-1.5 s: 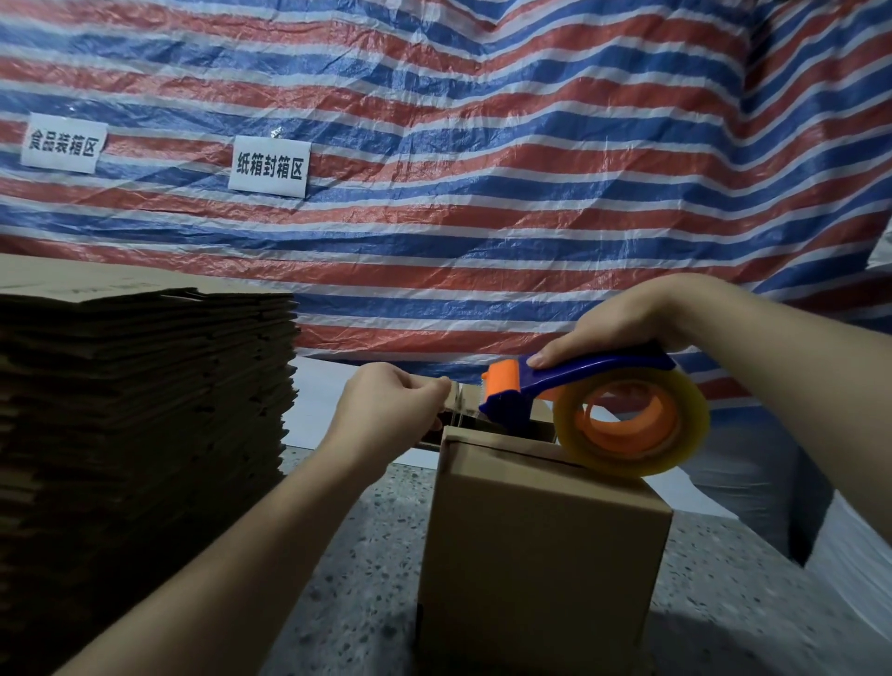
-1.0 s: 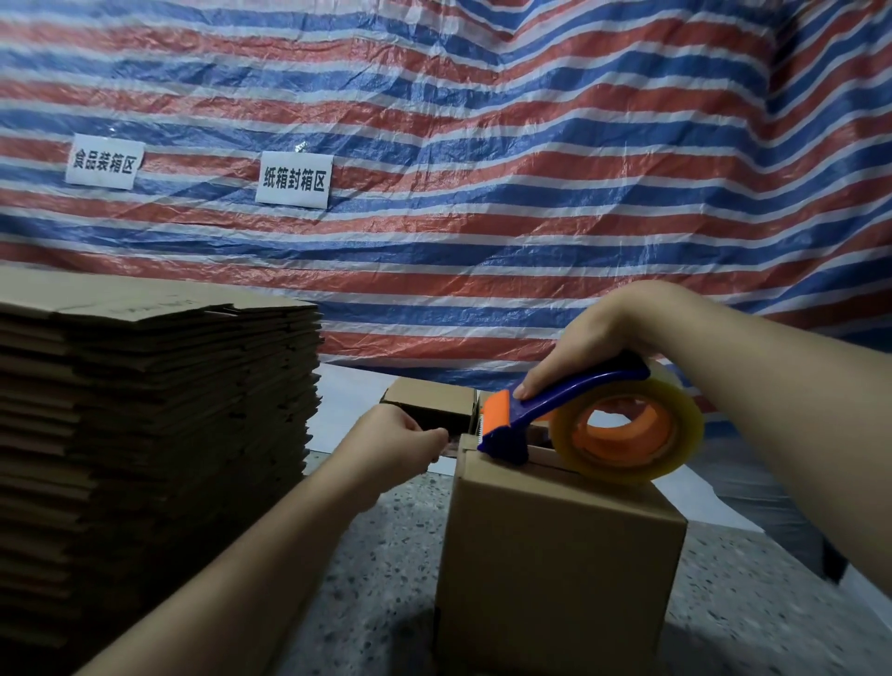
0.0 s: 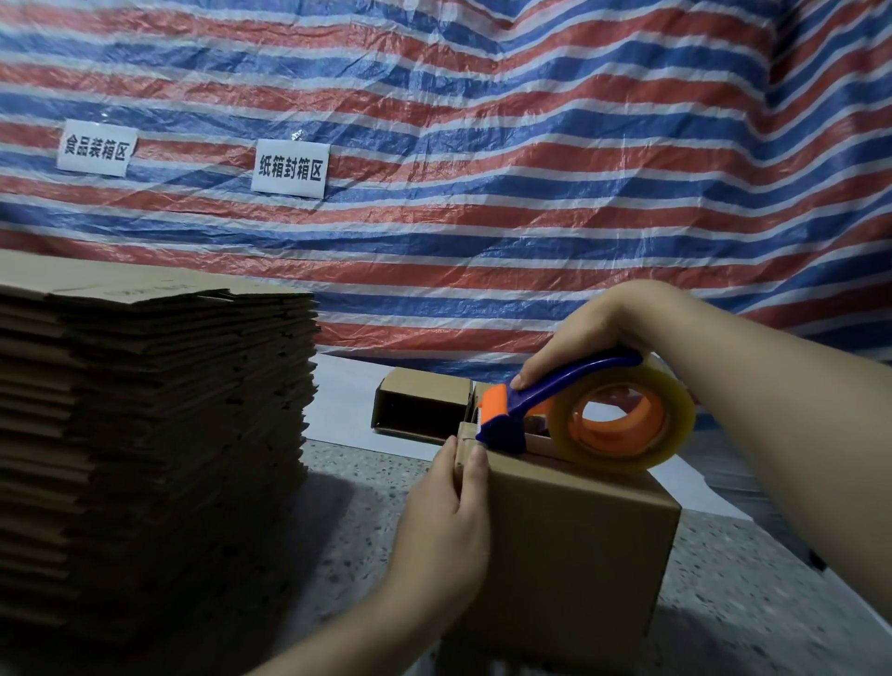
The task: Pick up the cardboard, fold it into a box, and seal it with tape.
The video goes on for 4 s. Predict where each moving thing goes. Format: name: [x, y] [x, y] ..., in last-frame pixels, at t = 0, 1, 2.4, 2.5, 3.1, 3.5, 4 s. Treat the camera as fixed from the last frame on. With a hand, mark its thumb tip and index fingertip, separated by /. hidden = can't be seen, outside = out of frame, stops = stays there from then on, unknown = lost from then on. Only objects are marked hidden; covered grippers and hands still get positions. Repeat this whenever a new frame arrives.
blue and orange tape dispenser: [588, 408] [653, 406] [750, 431] [781, 433] [809, 445] [887, 436] [861, 468]
left hand: [484, 443]/[469, 413] [521, 455]/[507, 417] [617, 504]/[546, 468] [620, 503]/[549, 466] [664, 522]/[614, 441] [662, 523]/[604, 473] [691, 543]/[643, 466]
right hand: [512, 385]/[552, 396] [559, 393]/[610, 398] [608, 414]/[668, 422] [634, 419]/[691, 422] [656, 422]/[722, 433] [735, 422]/[790, 434] [711, 452]/[763, 453]

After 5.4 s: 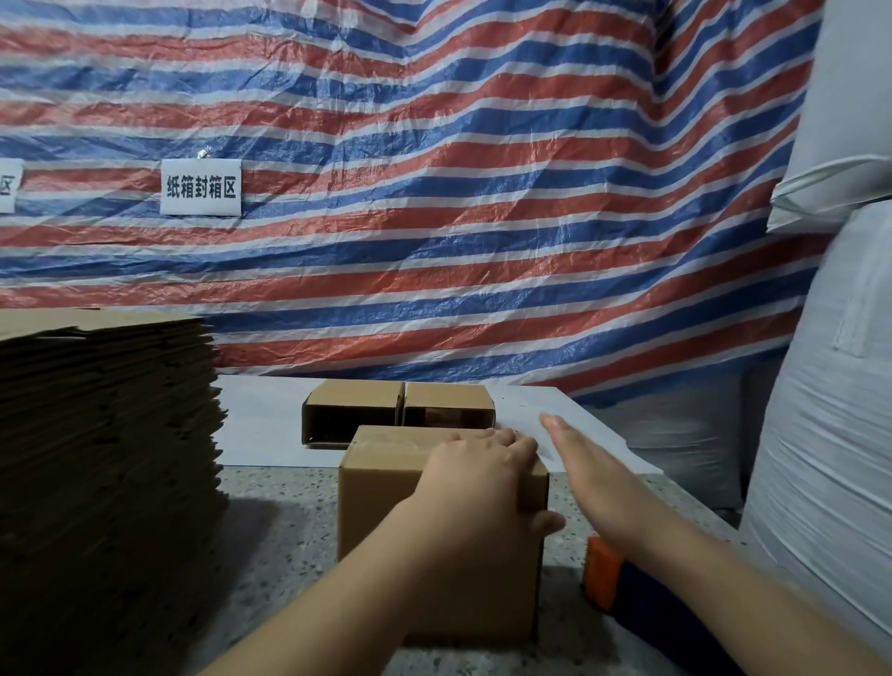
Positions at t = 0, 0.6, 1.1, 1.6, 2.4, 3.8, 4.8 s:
small brown cardboard box: [442, 537] [465, 536] [444, 529] [482, 456] [549, 388] [555, 411] [555, 411]
small brown cardboard box: [77, 321] [77, 321] [77, 321] [77, 321] [77, 321] [77, 321] [18, 346]
left hand: [562, 510]/[539, 434] [482, 474]/[441, 379] [367, 497]/[372, 496] [405, 435]/[405, 446] [517, 374]/[502, 391] [356, 350]/[340, 374] [54, 364]/[51, 363]
right hand: [550, 412]/[532, 401] [522, 494]/[513, 474] [520, 464]/[523, 497] [536, 435]/[532, 447] [577, 371]/[579, 385] [463, 342]/[460, 385] [193, 339]/[241, 251]

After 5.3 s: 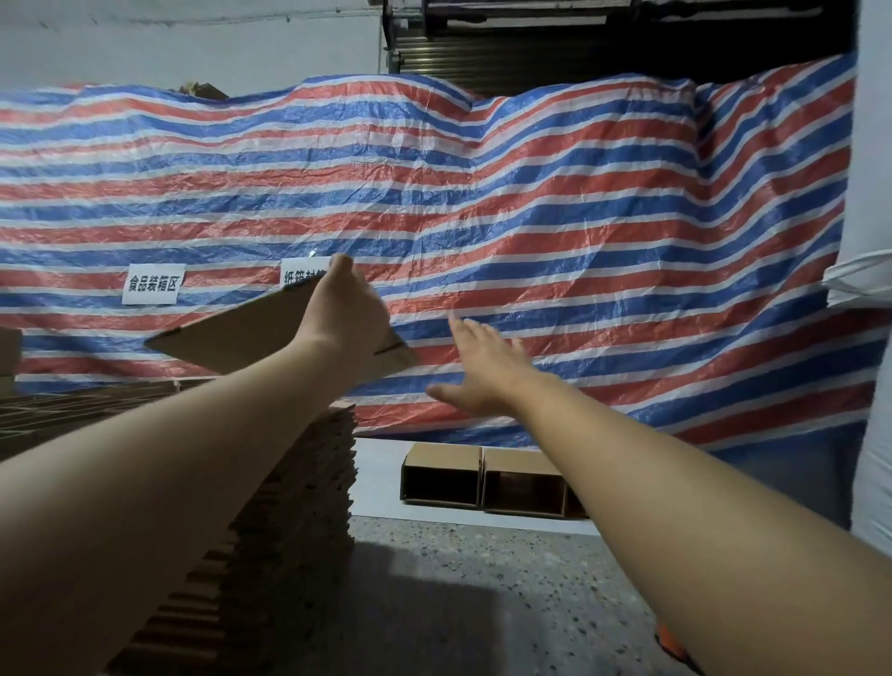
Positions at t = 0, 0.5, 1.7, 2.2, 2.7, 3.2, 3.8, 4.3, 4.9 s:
small brown cardboard box: [272, 334] [482, 382] [503, 513] [511, 548] [508, 559] [533, 563] [537, 562] [543, 564] [545, 565]
left hand: [359, 319]/[353, 305] [481, 292]/[463, 289] [447, 415]/[450, 429] unknown
right hand: [423, 384]/[450, 308] [593, 282]/[596, 312] [594, 426]/[587, 438] [587, 449]/[584, 462] [575, 445]/[566, 466] [581, 452]/[573, 479] [591, 460]/[562, 483] [588, 469]/[567, 488] [577, 477]/[566, 498]

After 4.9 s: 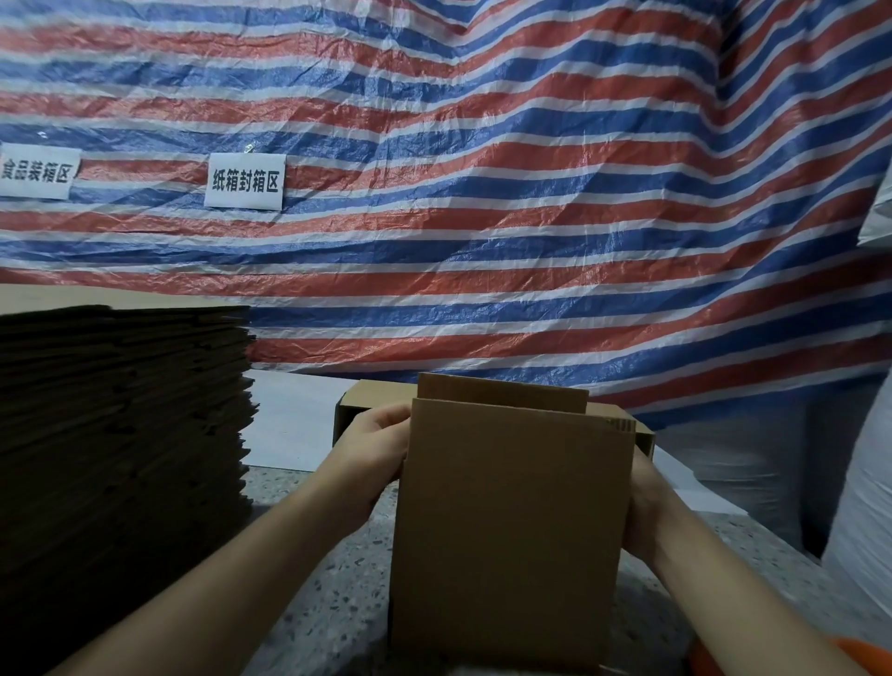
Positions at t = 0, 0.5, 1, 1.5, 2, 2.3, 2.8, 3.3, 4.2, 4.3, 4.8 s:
blue and orange tape dispenser: [857, 659] [857, 659] [857, 659] [857, 659] [857, 659] [857, 659] [857, 659] [857, 659] [735, 387] [678, 393] [604, 408]
small brown cardboard box: [510, 527] [508, 527] [510, 538] [514, 538] [512, 541] [513, 542] [512, 543] [545, 620] outside outside [552, 642]
left hand: [443, 408]/[461, 427] [427, 397]/[456, 419] [446, 418]/[421, 368] [456, 425]/[453, 400] [442, 428]/[444, 436] [501, 424]/[496, 400] [523, 478]/[520, 418] [562, 532]/[547, 432] [575, 584]/[542, 470] [574, 582]/[538, 469] [374, 334]/[429, 385]
right hand: [579, 427]/[564, 457] [573, 424]/[557, 456] [593, 396]/[546, 430] [576, 422]/[556, 410] [573, 433]/[549, 446] [572, 432]/[547, 438] [568, 433]/[556, 446] [677, 510]/[714, 536] [657, 283]/[666, 359] [604, 277]/[614, 367] [512, 321]/[545, 362]

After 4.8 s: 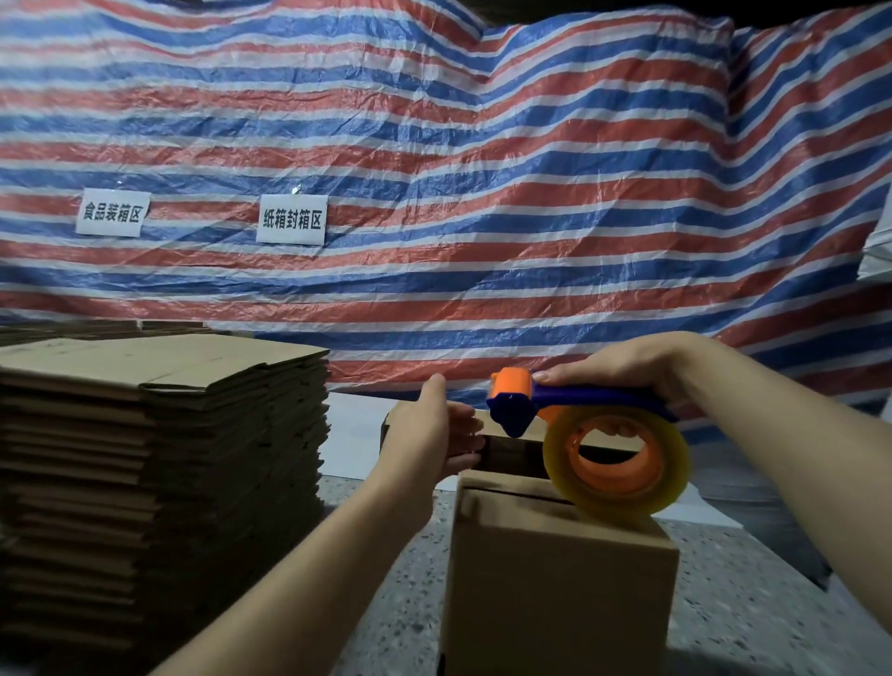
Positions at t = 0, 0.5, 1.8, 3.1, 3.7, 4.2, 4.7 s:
blue and orange tape dispenser: [594, 439] [593, 440] [622, 456] [621, 461] [733, 479] [741, 490] [800, 497]
small brown cardboard box: [557, 583] [557, 583] [557, 583] [563, 610] [569, 608] [574, 613] [582, 609]
left hand: [437, 383]/[474, 419] [494, 420]/[510, 427] [440, 452]/[448, 493] [485, 467]/[484, 496] [490, 473]/[487, 500] [618, 557]/[564, 496] [622, 558]/[572, 518]
right hand: [533, 378]/[557, 401] [535, 381]/[557, 406] [538, 436]/[593, 442] [537, 442]/[588, 441] [639, 476]/[697, 464] [643, 479]/[691, 468] [686, 483]/[749, 474]

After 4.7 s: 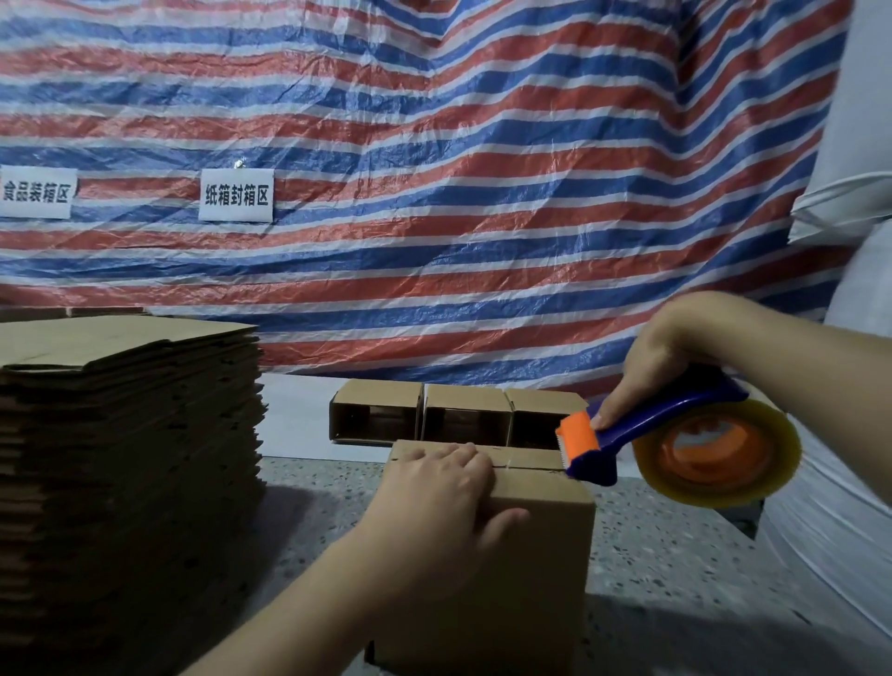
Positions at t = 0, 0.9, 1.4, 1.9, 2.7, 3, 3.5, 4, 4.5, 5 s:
blue and orange tape dispenser: [683, 439] [678, 514] [675, 554] [641, 573] [702, 589] stops
small brown cardboard box: [488, 560] [481, 553] [481, 558] [480, 560] [481, 565] [482, 565] [480, 562] [426, 501] [388, 495] [362, 451]
left hand: [529, 510]/[493, 477] [599, 520]/[559, 454] [603, 517]/[573, 451] [598, 520]/[570, 449] [594, 525]/[557, 471] [597, 522]/[544, 473] [403, 420]/[385, 405] [343, 460]/[348, 462] [318, 451]/[323, 470] [300, 427]/[310, 435]

